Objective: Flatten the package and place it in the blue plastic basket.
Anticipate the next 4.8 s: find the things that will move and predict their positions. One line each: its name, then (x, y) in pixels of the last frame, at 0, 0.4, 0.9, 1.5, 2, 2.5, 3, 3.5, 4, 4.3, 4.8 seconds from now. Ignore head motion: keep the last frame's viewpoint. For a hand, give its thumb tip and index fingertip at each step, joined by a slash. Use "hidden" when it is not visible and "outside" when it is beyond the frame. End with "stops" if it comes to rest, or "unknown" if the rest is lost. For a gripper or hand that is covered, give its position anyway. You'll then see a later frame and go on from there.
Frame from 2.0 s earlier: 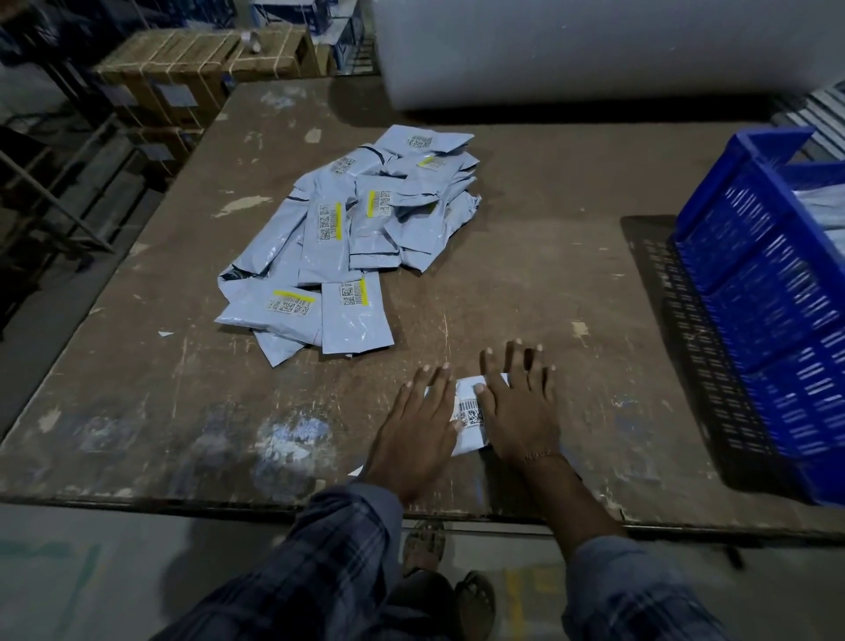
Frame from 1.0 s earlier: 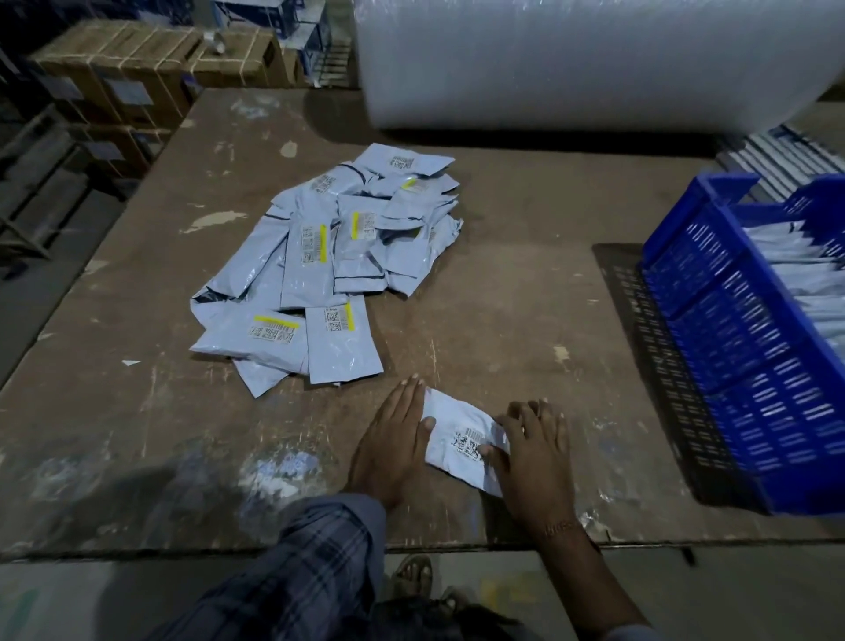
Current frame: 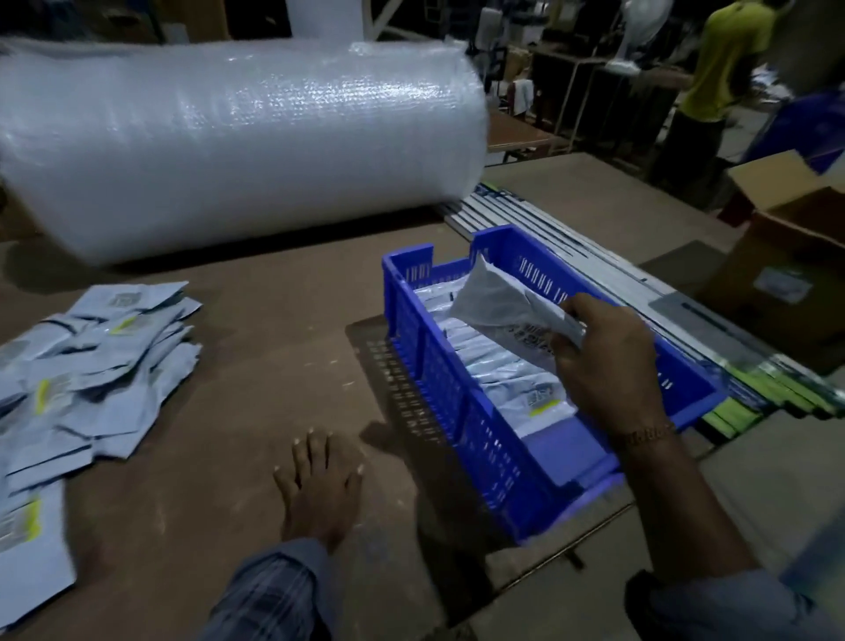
grey mailer package with barcode label: (515, 317) (528, 400) (516, 396) (522, 391) (538, 383) hidden hidden hidden hidden hidden hidden
grey mailer package with yellow-striped label: (29, 545) (29, 545) (29, 545) (29, 545) (29, 545) (29, 545) (35, 548) (108, 585) (136, 613) (131, 630) (150, 621)
left hand: (356, 462)/(331, 431) (358, 463)/(335, 442) (353, 465)/(332, 438) (352, 467)/(330, 437) (258, 563)/(246, 517) outside outside outside outside outside outside/(83, 603)
right hand: (558, 338)/(564, 322) (564, 392)/(549, 382) (538, 383)/(535, 380) (540, 382)/(535, 349) (396, 385)/(404, 357) (158, 596)/(150, 568) (71, 628)/(78, 619) outside outside/(138, 594) outside/(161, 617) (141, 623)/(149, 566)

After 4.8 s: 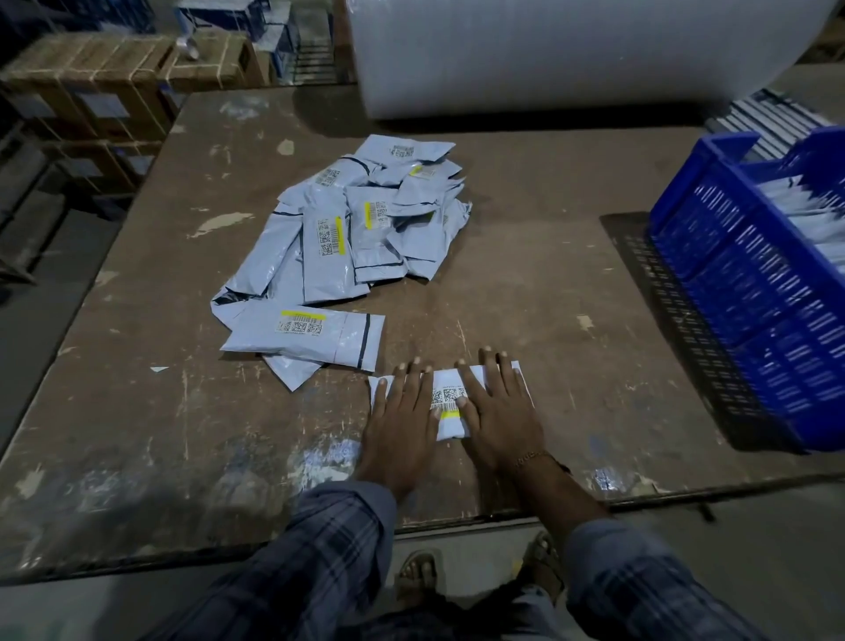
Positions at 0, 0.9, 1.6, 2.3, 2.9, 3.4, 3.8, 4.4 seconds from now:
grey mailer package with yellow-striped label: (449, 403) (446, 401) (445, 407) (451, 412) (449, 414) (448, 416) (444, 421) (443, 431)
left hand: (433, 409)/(424, 371) (427, 398)/(426, 365) (426, 386)/(413, 351) (436, 415)/(435, 379) (436, 421)/(429, 378) (431, 422)/(426, 380) (415, 409)/(414, 369) (419, 383)/(405, 352)
right hand: (466, 397)/(466, 362) (468, 406)/(467, 372) (466, 402)/(466, 369) (465, 394)/(460, 366) (462, 396)/(462, 368) (464, 415)/(465, 381) (463, 430)/(460, 397) (464, 398)/(480, 364)

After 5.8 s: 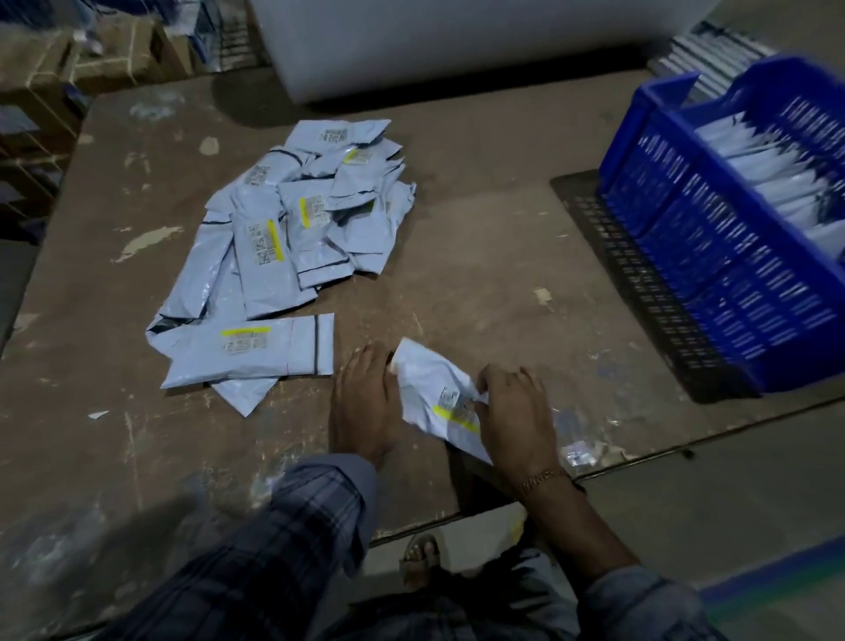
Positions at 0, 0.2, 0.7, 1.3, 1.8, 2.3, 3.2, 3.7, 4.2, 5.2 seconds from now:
grey mailer package with yellow-striped label: (445, 400) (507, 336) (755, 163) (835, 257) (789, 261) (797, 264) (828, 241) stops
grey mailer package with yellow-striped label and black band: (251, 350) (251, 350) (251, 350) (251, 350) (251, 350) (251, 350) (251, 350) (269, 348) (318, 344) (400, 384)
left hand: (387, 366)/(384, 349) (440, 355)/(417, 341) (556, 313)/(515, 283) (580, 318)/(531, 319) (591, 306)/(532, 282) (591, 303)/(532, 269) (334, 425)/(326, 412) (285, 443)/(287, 415) (278, 457)/(286, 417) (351, 369)/(348, 342)
right hand: (481, 411)/(482, 392) (563, 357)/(556, 323) (842, 191)/(838, 167) outside (844, 249)/(830, 238) outside/(838, 227) (497, 309)/(492, 293) (344, 389)/(341, 358) (366, 381)/(364, 360) (402, 369)/(400, 342)

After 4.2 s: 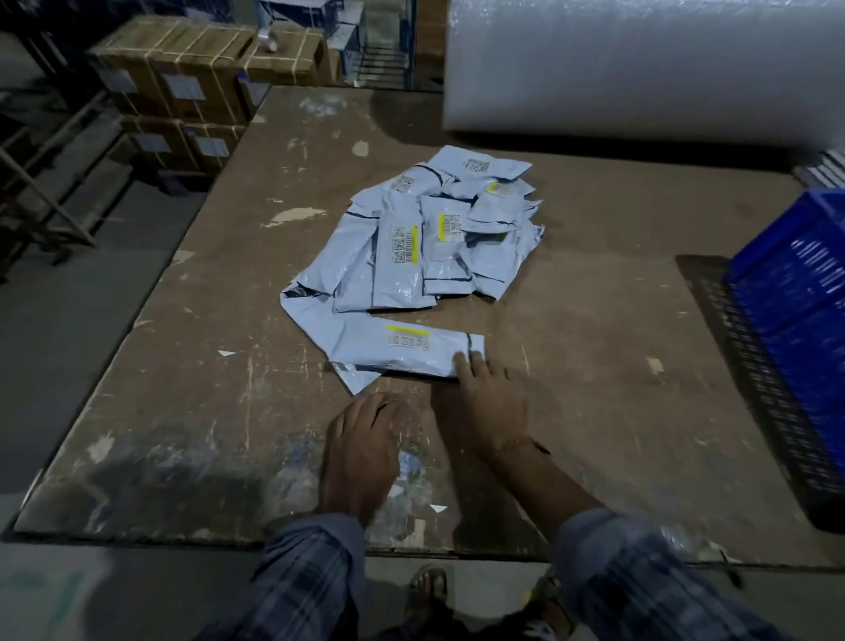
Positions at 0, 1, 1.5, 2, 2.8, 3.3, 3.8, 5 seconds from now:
grey mailer package with yellow-striped label and black band: (408, 348) (473, 410) (471, 410) (466, 410) (468, 408) (460, 408) (462, 413) (465, 429)
left hand: (378, 442)/(393, 407) (466, 381)/(462, 354) (465, 382)/(453, 358) (464, 383)/(454, 362) (467, 381)/(456, 353) (465, 380)/(454, 357) (470, 389)/(458, 364) (468, 402)/(454, 370)
right hand: (472, 396)/(470, 375) (510, 396)/(510, 369) (507, 397)/(508, 372) (504, 398)/(504, 373) (505, 396)/(503, 373) (504, 398)/(502, 375) (502, 405)/(495, 380) (510, 415)/(511, 385)

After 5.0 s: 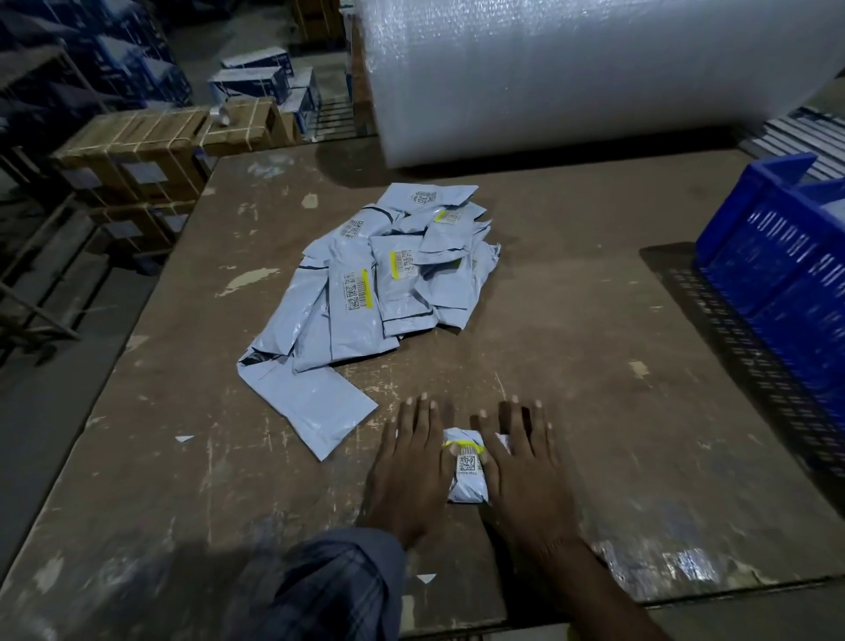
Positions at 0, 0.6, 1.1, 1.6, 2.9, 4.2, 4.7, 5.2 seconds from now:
grey mailer package with yellow-striped label and black band: (466, 465) (471, 474) (470, 481) (471, 477) (556, 543) outside outside outside
left hand: (446, 446)/(428, 412) (451, 465)/(442, 433) (463, 457)/(428, 413) (452, 450)/(432, 421) (465, 437)/(463, 435) unknown
right hand: (492, 453)/(489, 418) (489, 440)/(483, 417) (495, 470)/(495, 435) (494, 471)/(494, 430) (559, 554)/(571, 471) outside outside outside

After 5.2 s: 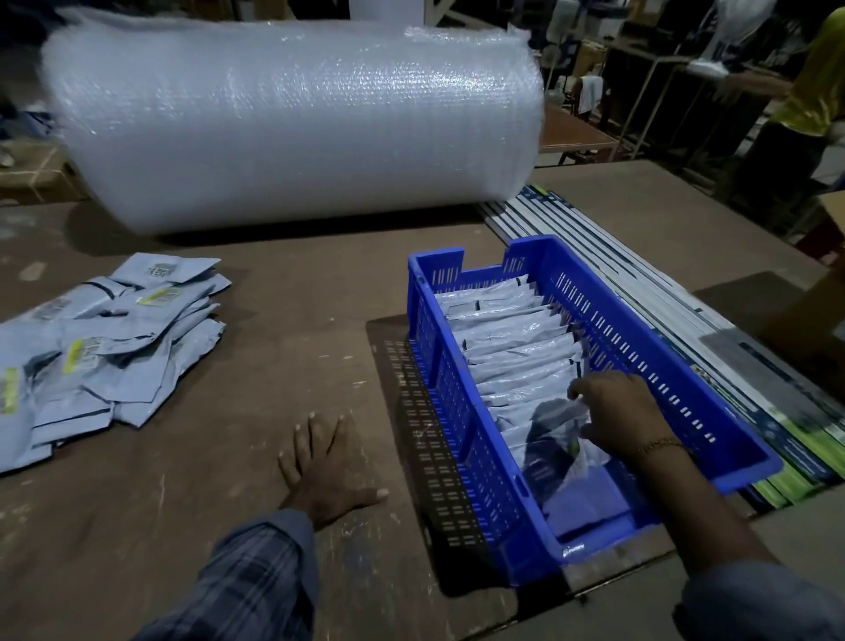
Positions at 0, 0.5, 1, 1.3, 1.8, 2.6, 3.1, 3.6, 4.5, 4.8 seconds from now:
grey mailer package with yellow-striped label: outside outside outside outside outside outside (69, 552) (78, 560) (87, 564) (91, 567)
left hand: (389, 491)/(340, 413) (188, 534)/(185, 497) outside/(3, 564) outside outside outside outside outside (50, 571)/(74, 518) (46, 556)/(68, 508)
right hand: (580, 428)/(569, 397) (380, 386)/(388, 355) (80, 505)/(89, 479) outside outside outside (133, 599)/(149, 584) (120, 587)/(130, 530) (107, 550)/(127, 499) (95, 583)/(126, 531)

